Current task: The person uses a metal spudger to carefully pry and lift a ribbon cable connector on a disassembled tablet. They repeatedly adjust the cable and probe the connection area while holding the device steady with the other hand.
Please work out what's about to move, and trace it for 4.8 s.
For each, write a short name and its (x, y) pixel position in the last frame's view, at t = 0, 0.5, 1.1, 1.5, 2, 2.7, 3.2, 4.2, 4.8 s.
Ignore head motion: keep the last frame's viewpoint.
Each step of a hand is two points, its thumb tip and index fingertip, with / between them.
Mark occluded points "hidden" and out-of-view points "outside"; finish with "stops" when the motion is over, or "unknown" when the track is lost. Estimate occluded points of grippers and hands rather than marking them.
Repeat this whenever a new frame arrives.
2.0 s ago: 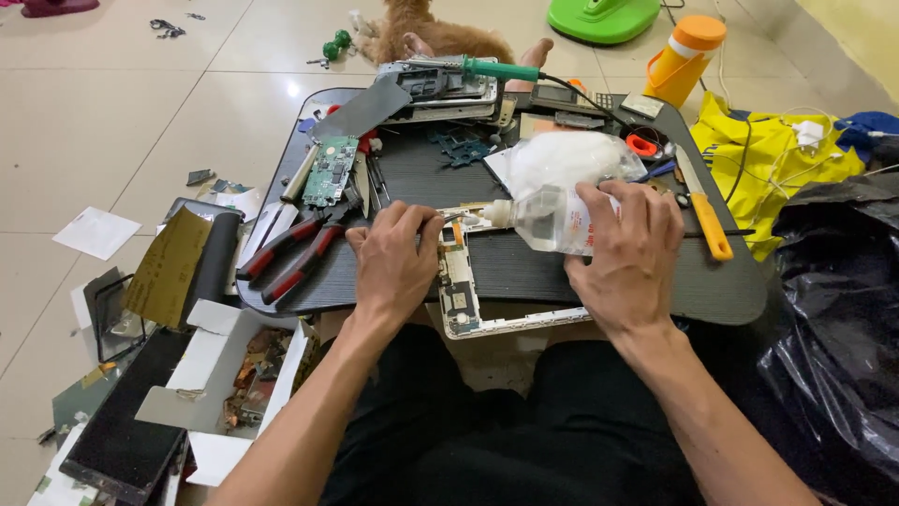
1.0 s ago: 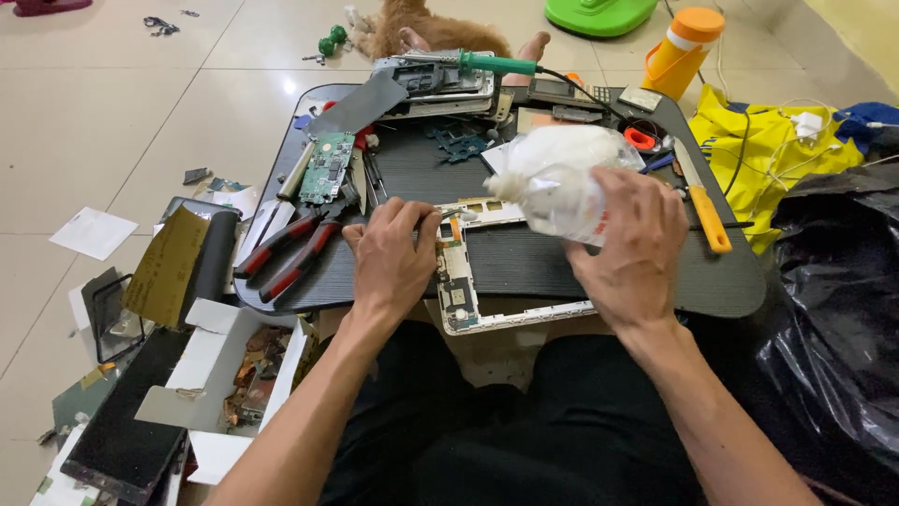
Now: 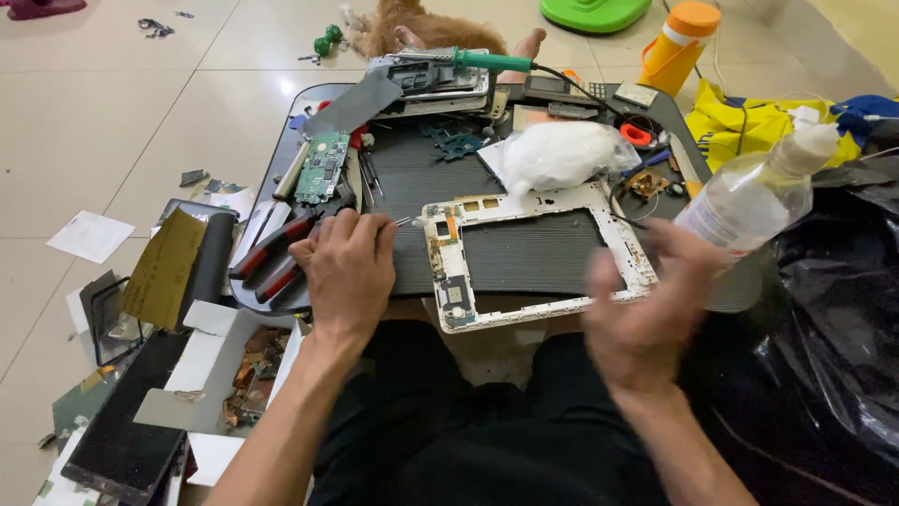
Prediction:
thin metal spudger tool: (403, 222) (418, 231) (420, 234) (420, 233) (421, 231) hidden hidden hidden hidden
left hand: (393, 221)/(386, 223) (418, 239)/(405, 236) (424, 237)/(398, 244) (419, 228)/(396, 234) (416, 236)/(402, 244) (421, 239)/(409, 250) (421, 240)/(414, 252) (416, 237)/(411, 253) (419, 229)/(410, 242)
right hand: (607, 253)/(652, 221) (424, 272)/(468, 206) (425, 272)/(467, 206) (426, 268)/(470, 201) (426, 269)/(470, 203) (427, 273)/(468, 204) (428, 273)/(467, 204) (428, 271)/(466, 204) (423, 278)/(463, 207)

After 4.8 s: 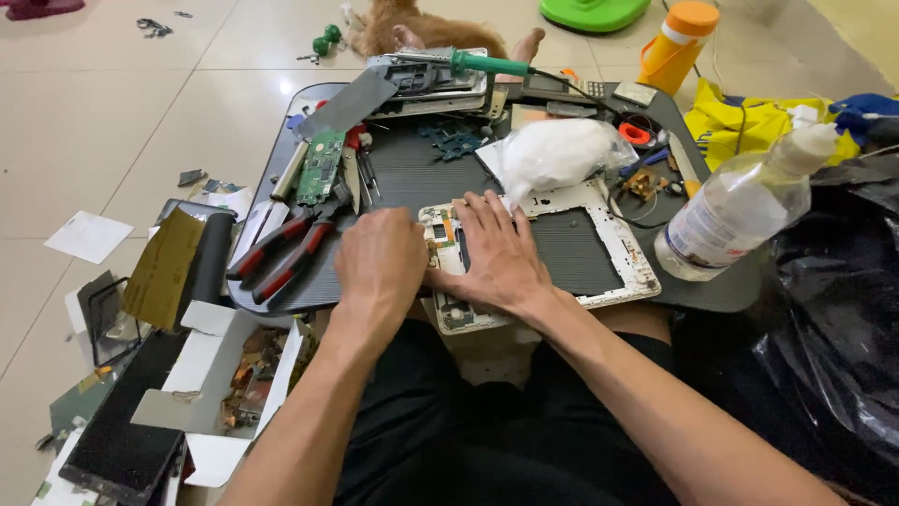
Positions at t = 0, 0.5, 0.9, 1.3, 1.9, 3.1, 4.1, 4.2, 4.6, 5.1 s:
left hand: (415, 228)/(406, 241) (398, 226)/(398, 233) (413, 224)/(412, 226) (407, 219)/(409, 226) (412, 228)/(413, 232) (406, 226)/(406, 225) (413, 229)/(404, 227) (414, 237)/(408, 233) (409, 225)/(400, 223) (417, 233)/(402, 234)

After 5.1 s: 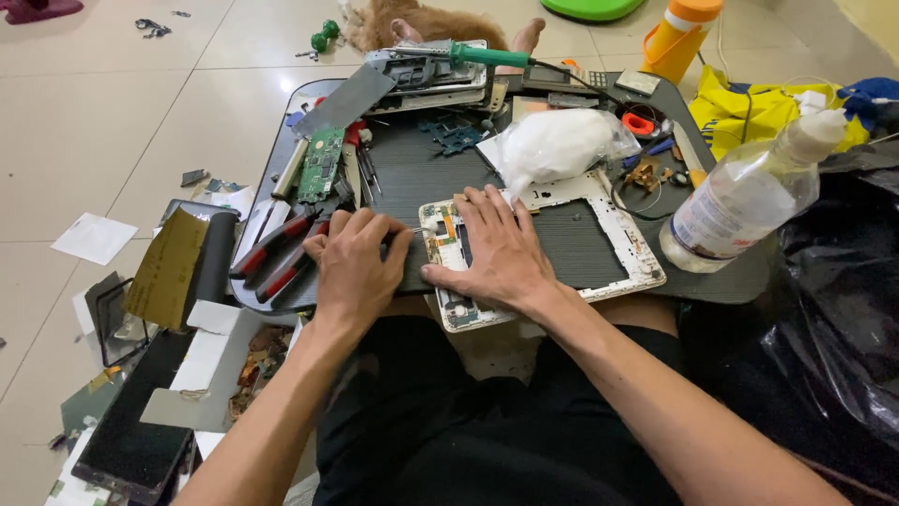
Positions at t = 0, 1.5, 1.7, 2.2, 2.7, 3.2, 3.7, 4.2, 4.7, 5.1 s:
thin metal spudger tool: (416, 229) (415, 232) (417, 221) (417, 225) (416, 233) (419, 216) (416, 209) (417, 203) (422, 216) (423, 217)
left hand: (415, 233)/(400, 234) (412, 235)/(398, 234) (409, 225)/(397, 229) (412, 228)/(396, 228) (412, 233)/(398, 235) (408, 219)/(398, 218) (408, 213)/(400, 214) (406, 207)/(404, 209) (416, 214)/(401, 221) (419, 212)/(402, 225)
right hand: (419, 271)/(460, 201) (420, 271)/(460, 200) (418, 270)/(460, 198) (418, 269)/(460, 199) (419, 271)/(459, 200) (413, 268)/(455, 195) (451, 216)/(461, 197) (438, 206)/(438, 200) (446, 206)/(446, 199) (447, 209)/(447, 200)

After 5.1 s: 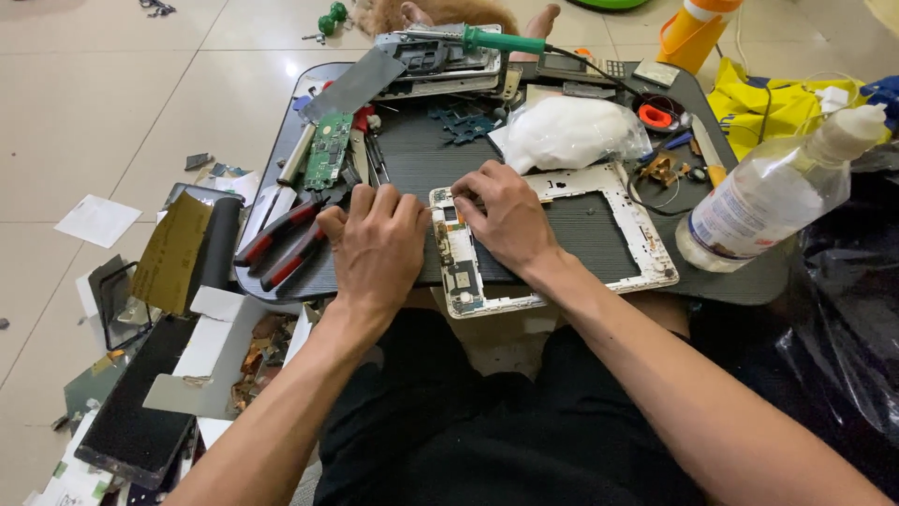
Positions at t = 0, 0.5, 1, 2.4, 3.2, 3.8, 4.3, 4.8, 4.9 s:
left hand: (429, 204)/(411, 217) (419, 197)/(411, 207) (408, 202)/(416, 202) (423, 203)/(421, 205) (418, 202)/(415, 201) (416, 212)/(404, 215) (418, 219)/(404, 224) (406, 222)/(398, 225) (407, 222)/(400, 224)
right hand: (457, 201)/(457, 193) (456, 198)/(456, 192) (457, 200)/(457, 195) (448, 200)/(444, 177) (442, 199)/(450, 197) (419, 236)/(442, 180) (418, 240)/(447, 186) (425, 246)/(448, 192) (427, 243)/(446, 189)

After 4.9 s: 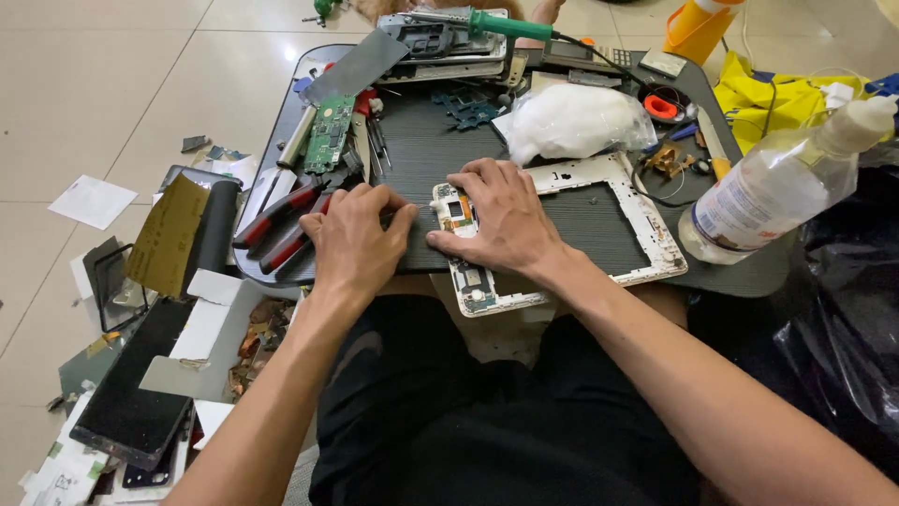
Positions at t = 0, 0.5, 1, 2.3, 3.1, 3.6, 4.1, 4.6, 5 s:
left hand: (411, 211)/(405, 213) (418, 214)/(409, 213) (420, 218)/(410, 217) (413, 209)/(400, 212) (427, 219)/(409, 220) (420, 215)/(406, 216) stops

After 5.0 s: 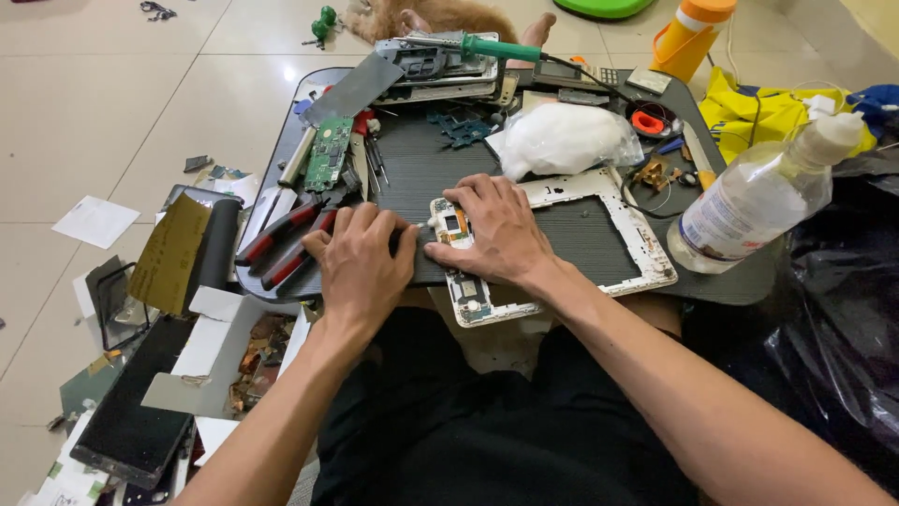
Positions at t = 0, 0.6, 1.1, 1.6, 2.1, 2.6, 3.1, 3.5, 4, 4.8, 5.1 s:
thin metal spudger tool: (423, 225) (424, 228) (436, 217) (438, 217) (435, 212) (430, 213) (428, 208) (429, 199) (434, 202) (424, 212) (426, 223)
left hand: (414, 226)/(400, 228) (416, 232)/(401, 234) (433, 218)/(426, 218) (435, 219)/(427, 218) (430, 215)/(426, 210) (423, 215)/(419, 215) (420, 216)/(413, 212) (423, 208)/(421, 201) (419, 203)/(423, 206) (412, 213)/(406, 220) (424, 221)/(405, 233)
right hand: (430, 245)/(448, 194) (431, 248)/(450, 195) (447, 218)/(452, 204) (450, 217)/(455, 210) (450, 213)/(452, 207) (443, 223)/(443, 205) (446, 219)/(448, 210) (447, 202)/(449, 202) (443, 203)/(445, 202) (428, 237)/(448, 201) (428, 237)/(448, 201)

